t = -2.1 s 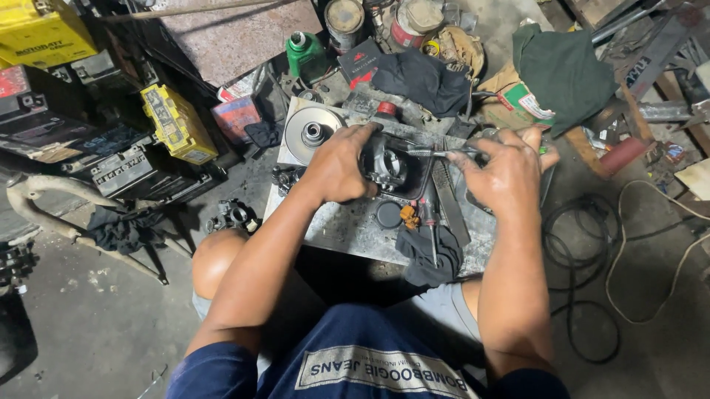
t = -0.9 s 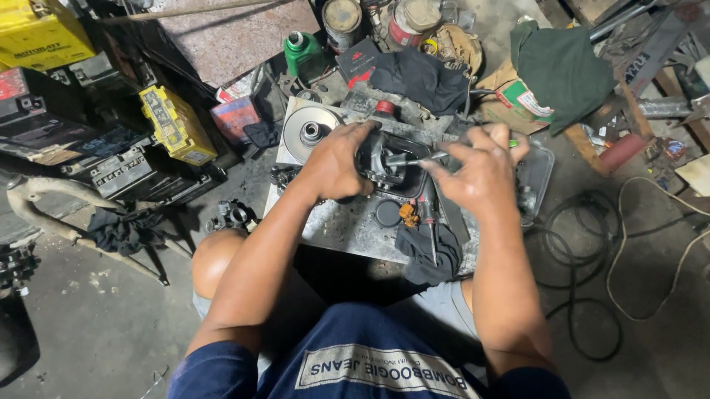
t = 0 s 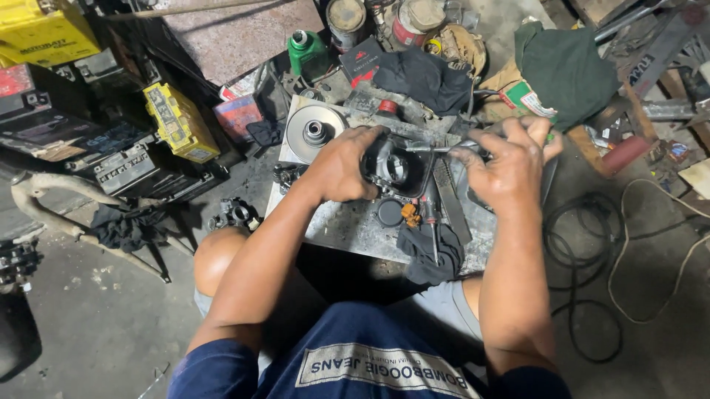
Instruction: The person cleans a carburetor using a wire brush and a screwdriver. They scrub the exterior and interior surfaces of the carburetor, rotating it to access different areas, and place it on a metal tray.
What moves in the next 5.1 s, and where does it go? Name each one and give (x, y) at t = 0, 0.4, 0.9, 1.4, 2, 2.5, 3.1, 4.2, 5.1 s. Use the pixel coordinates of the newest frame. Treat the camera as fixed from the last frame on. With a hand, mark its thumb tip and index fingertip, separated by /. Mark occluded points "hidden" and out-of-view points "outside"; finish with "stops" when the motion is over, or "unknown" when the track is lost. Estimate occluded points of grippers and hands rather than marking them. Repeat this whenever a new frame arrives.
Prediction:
silver carburetor body: (386, 164) (385, 162) (383, 165) (382, 163) (385, 164) (384, 160) (387, 159) (396, 141) (402, 155)
small cleaning brush with green-tipped handle: (457, 150) (445, 160) (443, 156) (447, 161) (443, 156) (459, 150) (445, 153) (427, 134) (433, 127)
left hand: (373, 195)/(381, 128) (371, 193)/(382, 129) (373, 196)/(381, 136) (372, 194)/(378, 131) (374, 196)/(380, 132) (373, 192)/(377, 120) (371, 185)/(381, 112) (382, 179)/(382, 101) (399, 196)/(387, 121)
right hand: (454, 152)/(467, 138) (427, 167)/(434, 156) (430, 163)/(437, 150) (436, 167)/(445, 155) (430, 161)/(435, 151) (453, 153)/(466, 140) (443, 152)/(453, 149) (414, 145)/(417, 140) (417, 155)/(419, 164)

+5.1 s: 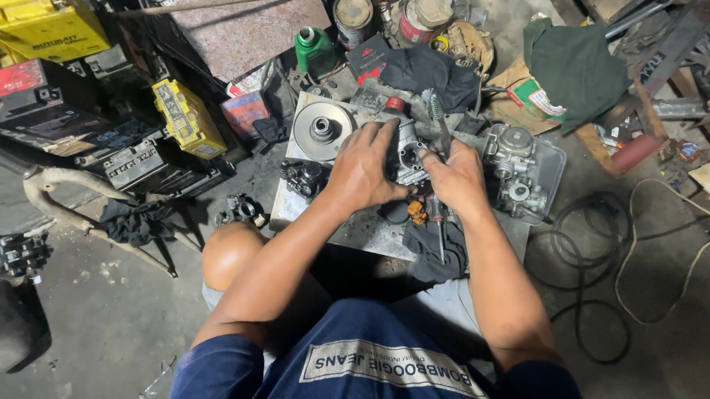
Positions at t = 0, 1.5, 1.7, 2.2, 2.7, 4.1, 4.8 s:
silver carburetor body: (408, 153) (371, 129) (370, 129) (380, 134) (388, 140) (390, 144) (392, 144)
small cleaning brush with green-tipped handle: (440, 125) (403, 166) (402, 164) (448, 148) (437, 158) (427, 162) (428, 162)
left hand: (404, 194)/(393, 119) (378, 163)/(350, 92) (377, 163)/(350, 92) (381, 165)/(362, 94) (384, 173)/(372, 101) (384, 180)/(377, 106) (387, 182)/(381, 106)
right hand: (423, 154)/(425, 162) (415, 178)/(411, 169) (419, 174)/(413, 164) (453, 153)/(457, 145) (438, 160)/(447, 150) (412, 160)/(433, 156) (413, 162)/(434, 160)

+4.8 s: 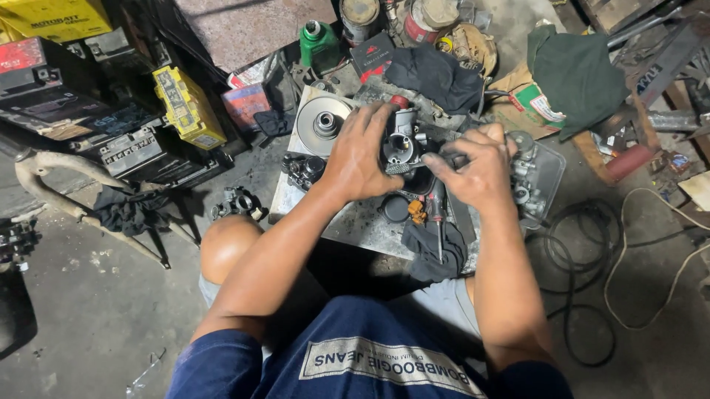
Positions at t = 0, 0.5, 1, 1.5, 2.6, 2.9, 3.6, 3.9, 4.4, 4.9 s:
silver carburetor body: (402, 142) (402, 146) (404, 147) (403, 144) (405, 151) (405, 150) (413, 140) (416, 138) (414, 141) (382, 116)
small cleaning brush with green-tipped handle: (437, 162) (454, 152) (450, 154) (474, 143) (454, 154) (475, 140) (452, 140) (457, 138) (448, 125) (443, 127)
left hand: (394, 180)/(392, 103) (393, 182)/(397, 106) (394, 184)/(399, 106) (393, 180)/(396, 104) (390, 189)/(404, 115) (392, 187)/(402, 113) (407, 180)/(400, 107) (412, 182)/(400, 104) (413, 181)/(397, 105) (385, 153)/(356, 86)
right hand: (422, 161)/(442, 160) (452, 147)/(465, 146) (445, 150)/(459, 147) (468, 140)/(487, 136) (445, 151)/(462, 145) (471, 136)/(494, 135) (434, 142)/(437, 142) (434, 139)/(439, 137) (413, 149)/(430, 137) (447, 135)/(462, 130)

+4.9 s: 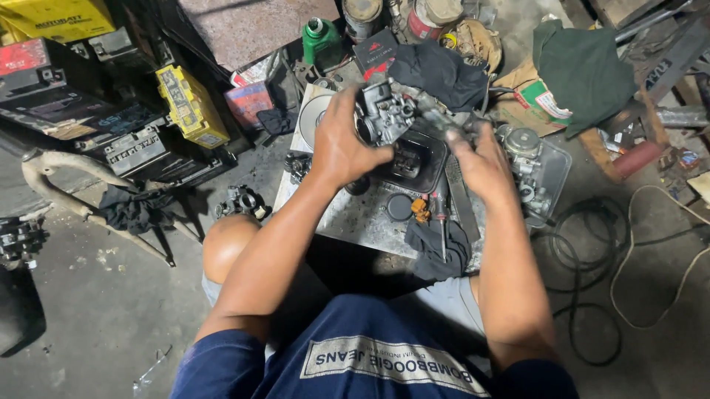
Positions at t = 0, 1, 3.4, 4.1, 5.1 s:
silver carburetor body: (385, 113) (386, 116) (406, 136) (414, 152) (413, 154)
small cleaning brush with green-tipped handle: (446, 124) (412, 162) (452, 155) (450, 143) (448, 142)
left hand: (388, 151)/(358, 84) (388, 152)/(358, 88) (405, 172)/(389, 105) (411, 189)/(400, 121) (408, 191)/(399, 122)
right hand: (450, 133)/(466, 127) (413, 165)/(418, 158) (431, 158)/(450, 151) (427, 147)/(450, 139) (431, 147)/(448, 140)

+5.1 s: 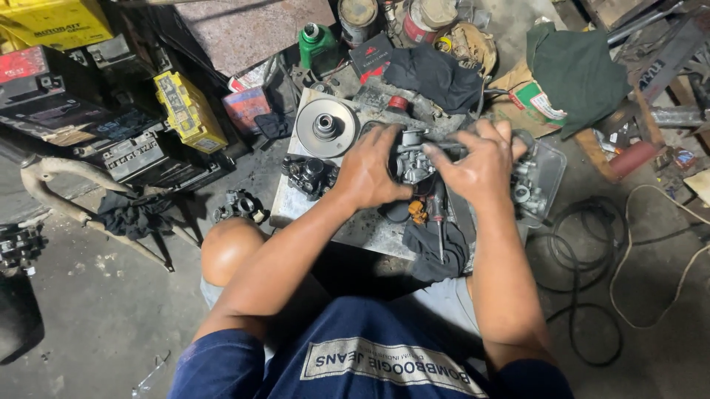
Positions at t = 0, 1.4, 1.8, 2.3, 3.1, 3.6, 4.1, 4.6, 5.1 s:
silver carburetor body: (412, 157) (411, 160) (416, 154) (416, 150) (416, 147) (399, 128) (390, 123) (389, 125) (404, 141)
small cleaning brush with green-tipped handle: (446, 145) (438, 144) (460, 138) (460, 134) (452, 132) (455, 135) (446, 137) (425, 157) (482, 134)
left hand: (407, 194)/(397, 126) (412, 198)/(399, 129) (410, 189)/(394, 124) (410, 186)/(394, 124) (406, 184)/(394, 120) (398, 166)/(373, 106) (395, 159)/(364, 100) (392, 160)/(363, 98) (404, 175)/(384, 112)
right hand: (429, 150)/(446, 143) (420, 148)/(441, 139) (450, 143)/(467, 134) (457, 136)/(467, 135) (456, 131)/(457, 136) (451, 136)/(462, 140) (436, 150)/(448, 150) (419, 161)/(433, 155) (482, 141)/(495, 139)

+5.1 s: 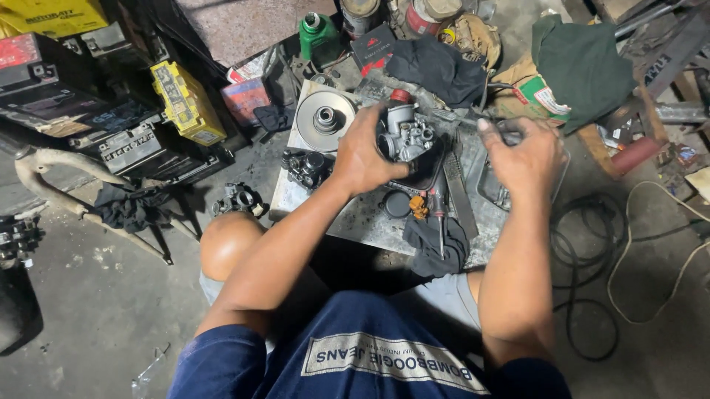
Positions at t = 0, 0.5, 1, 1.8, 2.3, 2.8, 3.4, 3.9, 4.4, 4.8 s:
silver carburetor body: (406, 134) (415, 149) (416, 144) (409, 135) (417, 136) (414, 130) (417, 133) (412, 136) (404, 128) (390, 119)
small cleaning brush with green-tipped handle: (486, 127) (454, 132) (470, 131) (474, 123) (458, 121) (471, 105) (466, 108) (443, 130) (456, 125) (458, 140)
left hand: (406, 169)/(387, 104) (410, 182)/(396, 115) (410, 178)/(393, 113) (404, 168)/(385, 111) (413, 173)/(396, 110) (409, 169)/(391, 106) (418, 173)/(396, 107) (420, 173)/(402, 101) (400, 159)/(386, 97) (392, 150)/(367, 88)
right hand: (486, 135)/(499, 133) (445, 137)/(465, 128) (464, 137)/(481, 130) (474, 126)/(485, 126) (462, 122)/(464, 125) (482, 113)/(475, 125) (444, 126)/(447, 128) (422, 143)/(442, 131) (443, 131)/(455, 124) (455, 139)/(464, 138)

